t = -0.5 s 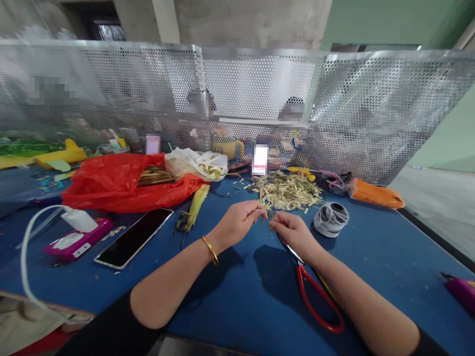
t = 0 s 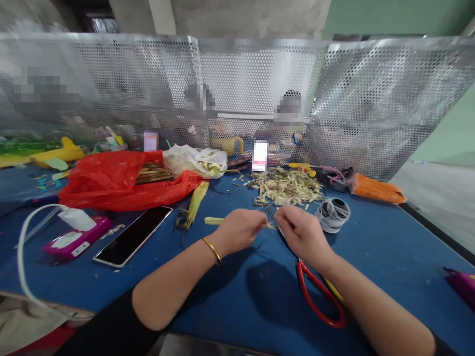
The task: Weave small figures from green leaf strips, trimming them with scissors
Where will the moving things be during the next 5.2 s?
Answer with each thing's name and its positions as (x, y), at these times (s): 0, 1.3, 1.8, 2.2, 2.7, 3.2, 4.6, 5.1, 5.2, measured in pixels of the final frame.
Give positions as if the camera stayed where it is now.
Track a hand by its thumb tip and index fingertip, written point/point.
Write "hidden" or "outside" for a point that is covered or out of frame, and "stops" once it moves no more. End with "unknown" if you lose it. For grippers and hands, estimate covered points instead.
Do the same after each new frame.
woven green leaf strip figure: (237, 223) (235, 220) (271, 220) (262, 215) (236, 230) (265, 221) (246, 258) (244, 263) (245, 266)
left hand: (262, 226)/(265, 230) (256, 210)/(257, 215) (271, 219)/(267, 226) (259, 214)/(259, 221) (265, 224)/(264, 228) (268, 223)/(268, 230) (266, 224)/(261, 229) (274, 223)/(266, 231) (274, 224)/(266, 232)
right hand: (279, 217)/(282, 227) (262, 224)/(267, 234) (273, 220)/(278, 225) (264, 223)/(268, 232) (274, 220)/(278, 229) (273, 217)/(277, 226) (271, 226)/(271, 232) (270, 229)/(270, 236) (271, 232)/(272, 238)

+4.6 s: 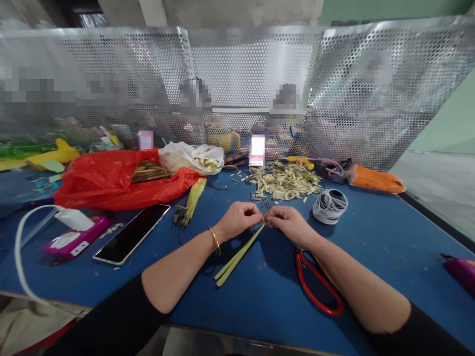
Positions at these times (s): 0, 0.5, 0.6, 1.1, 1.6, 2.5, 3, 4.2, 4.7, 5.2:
woven green leaf strip figure: (243, 251) (242, 257) (243, 259) (248, 266) (249, 264) (248, 261) (243, 251) (248, 247) (247, 242) (246, 249)
left hand: (263, 218)/(258, 222) (271, 216)/(263, 225) (271, 217)/(263, 226) (271, 234)/(266, 229) (272, 227)/(265, 227) (269, 227)/(263, 223) (264, 223)/(263, 221) (261, 216)/(263, 217) (252, 213)/(253, 218) (259, 207)/(258, 210)
right hand: (268, 220)/(268, 225) (267, 223)/(267, 229) (269, 225)/(269, 231) (265, 226)/(267, 231) (271, 225)/(266, 223) (271, 218)/(265, 215) (269, 226)/(260, 220) (266, 216)/(265, 220) (268, 213)/(270, 216) (264, 216)/(266, 218)

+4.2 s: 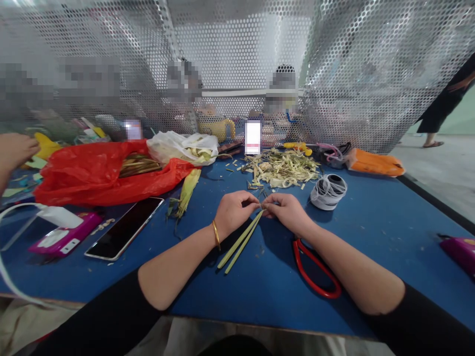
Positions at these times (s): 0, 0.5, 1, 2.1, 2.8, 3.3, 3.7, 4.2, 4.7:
woven green leaf strip figure: (245, 236) (244, 231) (243, 238) (241, 240) (241, 248) stops
left hand: (258, 205)/(259, 206) (249, 202)/(250, 207) (256, 195)/(254, 199) (259, 204)/(258, 209) (265, 214)/(264, 219) (261, 214)/(262, 220) (260, 217)/(266, 222) (261, 210)/(264, 219) (262, 206)/(259, 218)

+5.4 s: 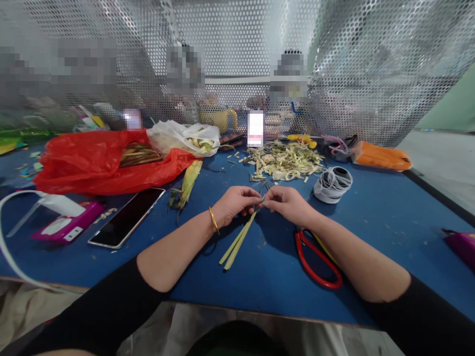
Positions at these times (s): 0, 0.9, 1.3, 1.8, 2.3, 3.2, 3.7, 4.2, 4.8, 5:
woven green leaf strip figure: (243, 234) (241, 230) (243, 230) (240, 228) (244, 228) (243, 223) (241, 228) (242, 226) (242, 214) (239, 213)
left hand: (263, 201)/(262, 201) (263, 200)/(263, 199) (262, 199)/(261, 195) (259, 195)/(261, 195) (262, 195)/(262, 196) (252, 189)/(250, 194) (258, 188)/(253, 195) (257, 187)/(253, 195) (270, 194)/(266, 201) (266, 189)/(259, 196)
right hand: (264, 204)/(267, 206) (262, 205)/(257, 196) (264, 201)/(260, 196) (263, 201)/(259, 197) (263, 198)/(264, 201) (266, 190)/(269, 194) (262, 197)/(266, 202) (259, 198)/(259, 196) (267, 187)/(267, 191) (265, 193)/(261, 198)

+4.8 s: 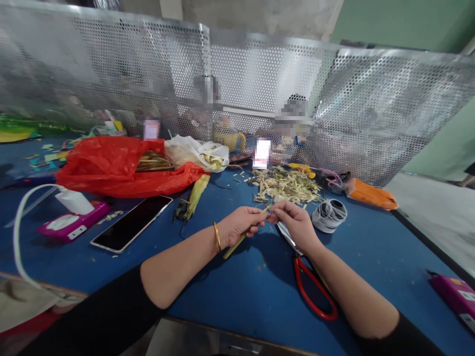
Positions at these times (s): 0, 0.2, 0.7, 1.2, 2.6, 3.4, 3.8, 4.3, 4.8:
woven green leaf strip figure: (246, 232) (245, 231) (243, 213) (251, 193) (261, 184) (245, 194) (245, 183) (245, 224) (239, 222)
scissors with red and yellow handles: (304, 265) (304, 265) (305, 262) (307, 258) (289, 215) (291, 215) (270, 246) stops
left hand: (275, 217)/(269, 222) (272, 212)/(264, 217) (268, 205)/(256, 211) (267, 198)/(260, 205) (266, 187)/(262, 195) (263, 179)/(258, 179) (254, 158)/(265, 167) (252, 193)/(263, 199) (243, 194)/(253, 199)
right hand: (273, 210)/(272, 213) (270, 215)/(266, 220) (297, 256)/(292, 241) (313, 268)/(304, 253) (296, 199)/(275, 210) (282, 207)/(280, 213) (275, 252)/(272, 243) (281, 228)/(277, 227) (269, 198)/(261, 198)

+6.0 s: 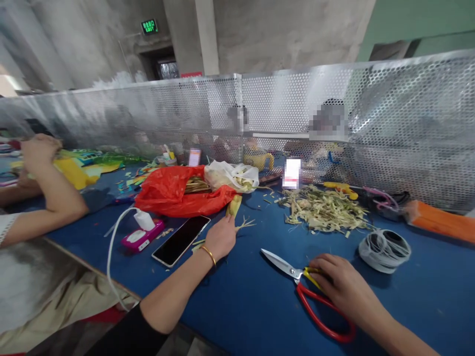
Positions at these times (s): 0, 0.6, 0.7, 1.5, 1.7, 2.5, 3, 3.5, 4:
woven green leaf strip figure: (226, 234) (231, 245) (236, 248) (245, 247) (212, 219) (218, 235) (216, 215) (200, 213) (203, 217)
bundle of yellow-green leaf strips: (233, 209) (237, 215) (239, 214) (234, 223) (234, 223) (235, 221) (224, 210) (219, 204) (227, 201)
left hand: (233, 229)/(236, 218) (242, 234)/(241, 223) (248, 237)/(246, 225) (245, 239)/(254, 226) (226, 200)/(228, 200) (244, 225)/(233, 222) (219, 217)/(221, 216) (214, 206)/(215, 205) (218, 206)/(220, 204)
right hand: (310, 271)/(307, 273) (310, 272)/(306, 271) (311, 273)/(306, 270) (310, 272)/(305, 269) (311, 266)/(305, 265) (252, 236)/(246, 236) (256, 224)/(248, 219) (257, 226)/(249, 223) (263, 229)/(256, 225)

